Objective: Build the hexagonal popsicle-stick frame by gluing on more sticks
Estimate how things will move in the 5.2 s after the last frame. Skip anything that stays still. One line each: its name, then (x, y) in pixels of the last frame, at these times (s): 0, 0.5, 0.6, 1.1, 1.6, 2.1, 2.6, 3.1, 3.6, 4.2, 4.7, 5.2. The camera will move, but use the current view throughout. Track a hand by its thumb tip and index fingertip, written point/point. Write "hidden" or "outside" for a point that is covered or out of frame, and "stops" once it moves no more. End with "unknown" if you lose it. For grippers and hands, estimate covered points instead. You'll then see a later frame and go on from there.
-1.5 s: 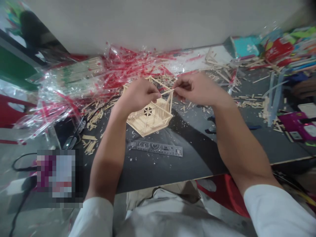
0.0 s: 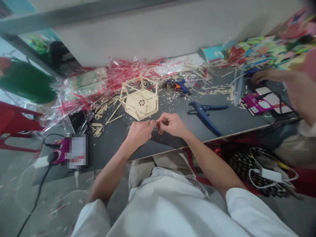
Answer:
short wooden stick: (156, 122) (154, 124) (155, 124) (158, 121) (158, 123) (157, 125) (157, 126) (159, 129) (161, 131) hidden hidden hidden
blue-handled cutters: (204, 114) (204, 114) (204, 114) (196, 120) (170, 128) (168, 130) (165, 129) (167, 132) (174, 132) (185, 117) (186, 115) (194, 112)
left hand: (147, 130)/(152, 127) (147, 128)/(151, 128) (148, 128)/(151, 128) (153, 124)/(156, 124) (153, 126)/(155, 131) (153, 127)/(154, 132) (153, 128)/(154, 132) (155, 131)/(157, 134) (158, 134)/(162, 134) (143, 127)/(152, 117) (142, 96)/(148, 90) (148, 78)/(147, 87)
right hand: (157, 128)/(160, 126) (184, 118)/(185, 109) (194, 120)/(199, 107) (193, 124)/(194, 118) (170, 136)/(171, 138) (167, 139)/(166, 137) (164, 138)/(166, 138) (166, 139)/(172, 140) (173, 138)/(182, 140) (185, 121)/(193, 119) (184, 120)/(191, 109) (188, 114)/(192, 106)

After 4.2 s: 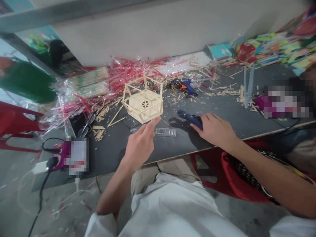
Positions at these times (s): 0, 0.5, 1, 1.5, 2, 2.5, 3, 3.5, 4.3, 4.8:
short wooden stick: hidden hidden hidden (154, 73) (156, 83) (157, 87) (157, 87) (157, 85) (157, 82) (150, 72)
blue-handled cutters: (192, 119) (193, 115) (200, 113) (186, 96) stops
left hand: (148, 131)/(158, 120) (147, 98)/(153, 91) (153, 78)/(152, 87) (153, 75)/(152, 85) (155, 84)/(151, 92) (155, 87)/(152, 94) (155, 87)/(153, 94) (156, 87)/(153, 93) (155, 85)/(154, 90) (151, 76)/(152, 80)
right hand: (192, 124)/(200, 122) (190, 122)/(198, 111) (194, 116)/(199, 108) (152, 73)/(157, 73) (157, 82)/(161, 82) (160, 86)/(162, 86) (160, 86)/(161, 85) (159, 86)/(162, 84) (183, 89)/(190, 90) (192, 93)/(195, 87)

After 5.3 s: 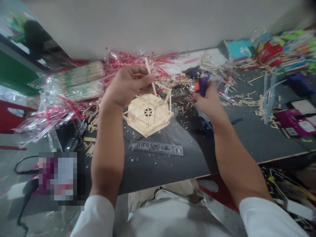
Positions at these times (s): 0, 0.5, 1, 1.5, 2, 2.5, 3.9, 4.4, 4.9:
short wooden stick: (151, 76) (151, 81) (150, 80) (149, 79) (146, 73) (146, 74) (156, 90) (157, 90) (155, 94)
blue hot glue gun with orange trigger: (200, 80) (195, 82) (191, 83) (199, 81) (204, 79) (204, 79) hidden hidden hidden
left hand: (159, 76)/(149, 79) (155, 80)/(151, 84) (156, 78)/(149, 84) (158, 78)/(150, 83) (158, 73)/(148, 79) (155, 75)/(145, 74) (155, 92)/(155, 78) (158, 95)/(158, 85) (151, 87)/(149, 80)
right hand: (193, 94)/(197, 84) (184, 93)/(188, 88) (182, 95)/(186, 93) (185, 91)/(192, 86) (194, 87)/(198, 87) (194, 88)/(197, 88) (157, 89)/(156, 94) (158, 91)/(157, 95) (161, 91)/(161, 93)

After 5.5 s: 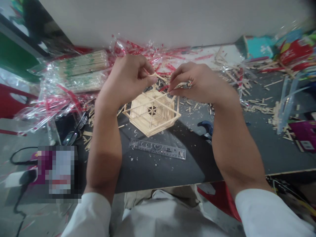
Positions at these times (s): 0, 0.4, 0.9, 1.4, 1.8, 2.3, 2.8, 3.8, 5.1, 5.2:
short wooden stick: (161, 94) (161, 95) (161, 95) (168, 93) (168, 93) (168, 93) (168, 93) hidden hidden hidden
left hand: (156, 82)/(154, 80) (156, 81)/(153, 79) (156, 81)/(153, 80) (158, 82)/(155, 82) (159, 84)/(154, 83) (156, 87)/(155, 88) (145, 91)/(142, 92) (117, 116)/(117, 120) (110, 128)/(114, 130) (110, 129)/(113, 133)
right hand: (169, 93)/(168, 94) (169, 93)/(168, 96) (169, 94)/(167, 96) (180, 80)/(179, 82) (179, 86)/(180, 89) (175, 87)/(180, 92) (178, 82)/(179, 84) (179, 118)/(174, 104) (170, 120)/(168, 120) (169, 122)/(168, 121)

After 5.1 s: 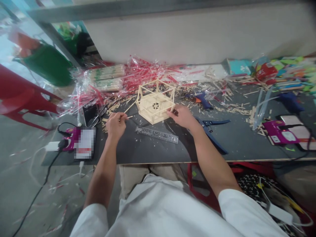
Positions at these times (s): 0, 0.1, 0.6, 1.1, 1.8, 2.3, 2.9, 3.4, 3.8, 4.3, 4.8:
long wooden stick: (129, 109) (129, 109) (129, 109) (129, 109) (129, 109) (129, 109) (129, 109) (127, 103) (116, 106) (144, 108) (148, 107)
left hand: (124, 116)/(126, 118) (124, 115)/(125, 120) (125, 114)/(123, 120) (127, 116)/(126, 117) (129, 118)/(130, 126) (133, 121)/(130, 124) (121, 114)/(121, 112) (121, 112)/(120, 108) (109, 118)/(113, 120) (140, 121)/(141, 122) (142, 119)/(141, 123)
right hand: (167, 113)/(166, 114) (167, 114)/(166, 115) (168, 119)/(170, 119) (177, 113)/(177, 113) (182, 110)/(181, 110) (180, 110)/(179, 110) (177, 112)/(176, 109) (166, 116)/(170, 119) (165, 118)/(168, 120) (172, 105)/(170, 104) (170, 105)/(166, 107)

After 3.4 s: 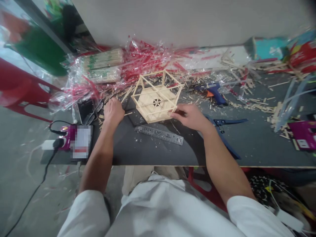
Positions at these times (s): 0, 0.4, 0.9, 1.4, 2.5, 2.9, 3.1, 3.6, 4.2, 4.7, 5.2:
long wooden stick: (126, 96) (110, 103) (143, 105) (148, 104) (151, 103) (151, 103) (152, 102) (150, 105) (150, 104) (149, 106) (152, 102)
left hand: (119, 107)/(118, 102) (104, 117)/(108, 118) (139, 121)/(141, 121) (141, 118)/(141, 123) (144, 117)/(142, 123) (144, 117)/(142, 122) (144, 117)/(142, 122) (144, 116)/(143, 122) (142, 121)/(143, 119) (144, 119)/(144, 123) (144, 118)/(144, 122)
right hand: (170, 114)/(174, 117) (169, 116)/(172, 118) (179, 101)/(176, 100) (175, 102)/(171, 103) (165, 97)/(163, 99) (165, 98)/(162, 98) (164, 98)/(161, 96) (155, 100)/(150, 103) (156, 101)/(150, 104) (154, 101)/(149, 104) (199, 108)/(196, 106)

